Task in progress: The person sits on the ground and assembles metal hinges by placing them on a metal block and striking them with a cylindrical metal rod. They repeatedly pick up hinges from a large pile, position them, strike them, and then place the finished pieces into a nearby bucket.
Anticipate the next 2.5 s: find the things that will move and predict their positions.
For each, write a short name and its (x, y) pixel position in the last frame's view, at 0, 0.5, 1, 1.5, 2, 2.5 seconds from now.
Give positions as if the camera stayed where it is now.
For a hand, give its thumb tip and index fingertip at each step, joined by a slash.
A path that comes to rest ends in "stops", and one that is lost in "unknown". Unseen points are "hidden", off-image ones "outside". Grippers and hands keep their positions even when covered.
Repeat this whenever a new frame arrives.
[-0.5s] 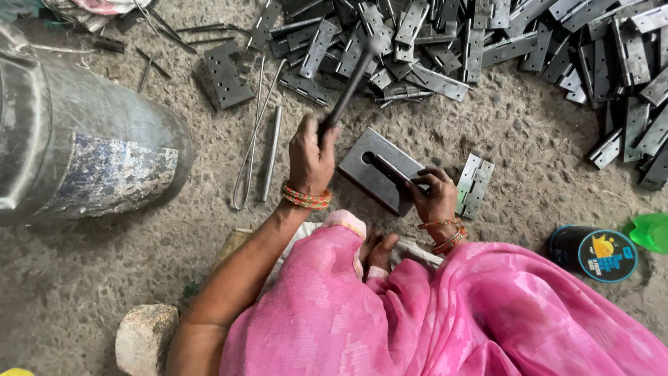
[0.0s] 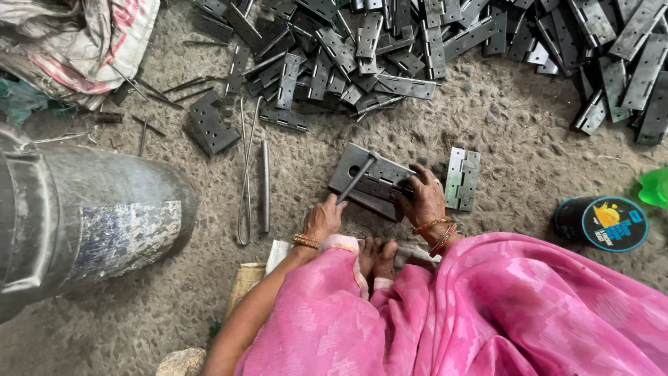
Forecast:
cylindrical metal rod with a head: (356, 180) (369, 191) (357, 175) (349, 141) (391, 149) (385, 147)
dark metal hinge: (390, 174) (412, 170) (429, 176) (416, 156) (410, 155) (407, 158)
left hand: (345, 200)/(335, 202) (352, 211)/(341, 209) (350, 198)/(340, 203) (339, 174)/(333, 173) (375, 171)/(371, 161) (369, 174)/(365, 168)
right hand: (395, 194)/(404, 181) (421, 184)/(440, 172) (423, 184)/(429, 179) (414, 162)/(425, 156) (404, 162)/(409, 152) (404, 163)/(405, 150)

